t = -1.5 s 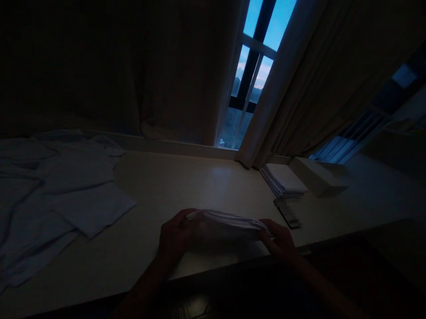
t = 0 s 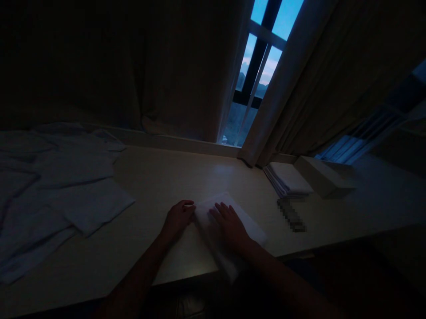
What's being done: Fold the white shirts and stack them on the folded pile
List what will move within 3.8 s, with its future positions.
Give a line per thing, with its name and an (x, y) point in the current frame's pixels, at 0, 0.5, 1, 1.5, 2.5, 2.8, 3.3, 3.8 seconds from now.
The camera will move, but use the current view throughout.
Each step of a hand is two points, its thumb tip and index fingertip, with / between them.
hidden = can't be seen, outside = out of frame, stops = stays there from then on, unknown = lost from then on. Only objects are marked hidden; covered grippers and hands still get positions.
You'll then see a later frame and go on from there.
folded white shirt: (230, 234) (230, 232) (227, 232) (228, 229) (230, 226) (230, 234) (235, 242) (238, 241)
left hand: (196, 206)/(195, 204) (197, 212)/(196, 209) (209, 223)/(204, 239) (229, 261)/(224, 267) (209, 246)/(204, 245) (210, 253)/(201, 250) (225, 254)/(219, 256) (217, 244)/(212, 238)
right hand: (213, 226)/(211, 211) (203, 213)/(200, 205) (250, 217)/(254, 213) (258, 225)/(259, 229) (257, 225)/(257, 232) (258, 228)/(256, 237) (264, 235)/(255, 244) (257, 242)/(253, 240)

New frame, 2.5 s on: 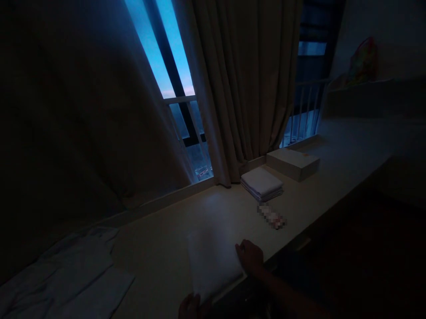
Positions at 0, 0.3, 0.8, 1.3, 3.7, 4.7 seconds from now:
folded white shirt: (214, 260) (216, 267) (218, 273) (220, 272) (223, 259) (222, 258)
left hand: (198, 289)/(197, 289) (200, 295)/(196, 295) (208, 291)/(210, 293) (199, 285)/(198, 281) (232, 267)/(221, 250) (218, 308)/(218, 284)
right hand: (239, 245)/(242, 250) (240, 248)/(243, 256) (237, 255)/(238, 265) (237, 264)/(235, 263) (200, 299)/(203, 275) (196, 252)/(202, 237)

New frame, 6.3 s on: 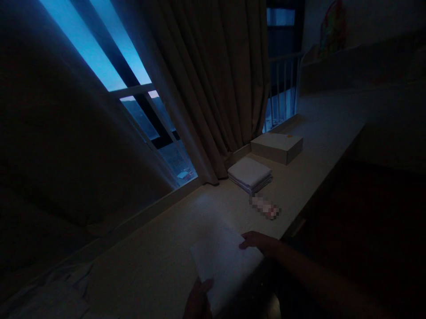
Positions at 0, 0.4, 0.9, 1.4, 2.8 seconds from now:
folded white shirt: (224, 264) (244, 176) (248, 165) (248, 166) (247, 173)
left hand: (215, 281)/(216, 263) (239, 188)/(233, 182) (241, 173)/(241, 174) unknown
right hand: (242, 247)/(238, 248) (256, 174)/(252, 172) (258, 163)/(257, 162) (261, 164)/(261, 159) (235, 244)/(232, 238)

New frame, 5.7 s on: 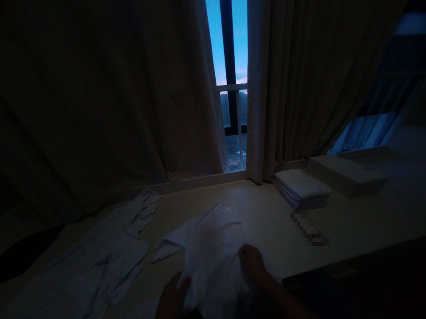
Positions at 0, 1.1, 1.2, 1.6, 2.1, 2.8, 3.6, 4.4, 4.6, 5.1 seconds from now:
white collared shirt: (213, 261) (248, 260) (249, 261) (231, 259) (229, 249) (238, 255) (236, 259) (234, 250) stops
left hand: (197, 276)/(196, 270) (232, 240)/(232, 231) (232, 241)/(233, 235) (165, 235)/(165, 237) (178, 219)/(180, 216) (221, 241)/(221, 230) (225, 251)/(223, 239) (223, 232)/(218, 223) (224, 235)/(218, 223) (224, 246)/(220, 233)
right hand: (241, 252)/(238, 254) (286, 269)/(279, 261) (292, 276)/(281, 258) (290, 210)/(288, 210) (270, 200)/(269, 200) (264, 243)/(262, 234) (246, 246)/(244, 237) (246, 246)/(244, 234) (246, 247)/(245, 233) (250, 230)/(248, 228)

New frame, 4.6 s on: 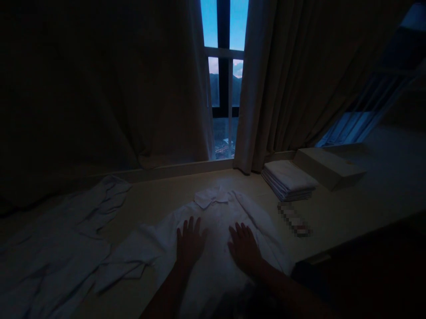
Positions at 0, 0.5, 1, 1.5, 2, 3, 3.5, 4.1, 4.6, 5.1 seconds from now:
white collared shirt: (216, 248) (217, 250) (217, 252) (218, 253) (220, 256) (218, 251) (217, 258) (219, 255) (219, 257) (220, 252)
left hand: (206, 231)/(199, 218) (205, 244)/(202, 228) (183, 216)/(180, 217) (178, 221)/(177, 221) (183, 219)/(183, 218) (197, 219)/(200, 218) (199, 220)/(196, 221) (198, 220)/(200, 218) (202, 224)/(201, 223) (206, 220)/(194, 209)
right hand: (230, 244)/(230, 228) (235, 226)/(234, 223) (246, 205)/(246, 208) (243, 207)/(244, 205) (248, 208)/(245, 207) (232, 207)/(235, 200) (229, 216)/(228, 214) (228, 213)/(225, 211) (225, 215)/(230, 217) (231, 201)/(235, 207)

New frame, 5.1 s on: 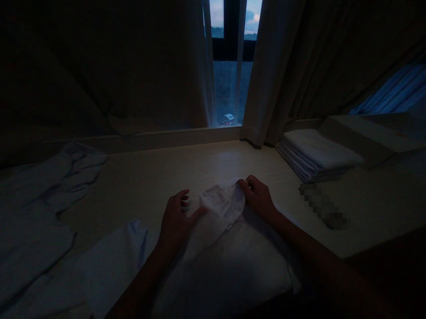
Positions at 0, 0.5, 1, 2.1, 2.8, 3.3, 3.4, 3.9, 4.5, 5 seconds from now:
white collared shirt: (225, 253) (225, 249) (218, 249) (221, 245) (222, 250) (222, 250) (222, 250) (222, 248) (224, 253) (226, 253)
left hand: (204, 207)/(187, 190) (203, 215)/(208, 212) (181, 204)/(179, 206) (177, 201)/(174, 197) (205, 208)/(194, 204) (203, 206)/(193, 202) (204, 207)/(193, 203) (186, 202)/(185, 189) (196, 211)/(200, 199) (192, 220)/(201, 213)
right hand: (241, 181)/(247, 190) (243, 179)/(245, 186) (243, 183)/(241, 179) (261, 188)/(260, 187) (234, 197)/(238, 195) (240, 187)/(237, 187) (240, 189)/(235, 187) (246, 181)/(245, 179) (239, 194)/(243, 194) (242, 190)/(241, 192)

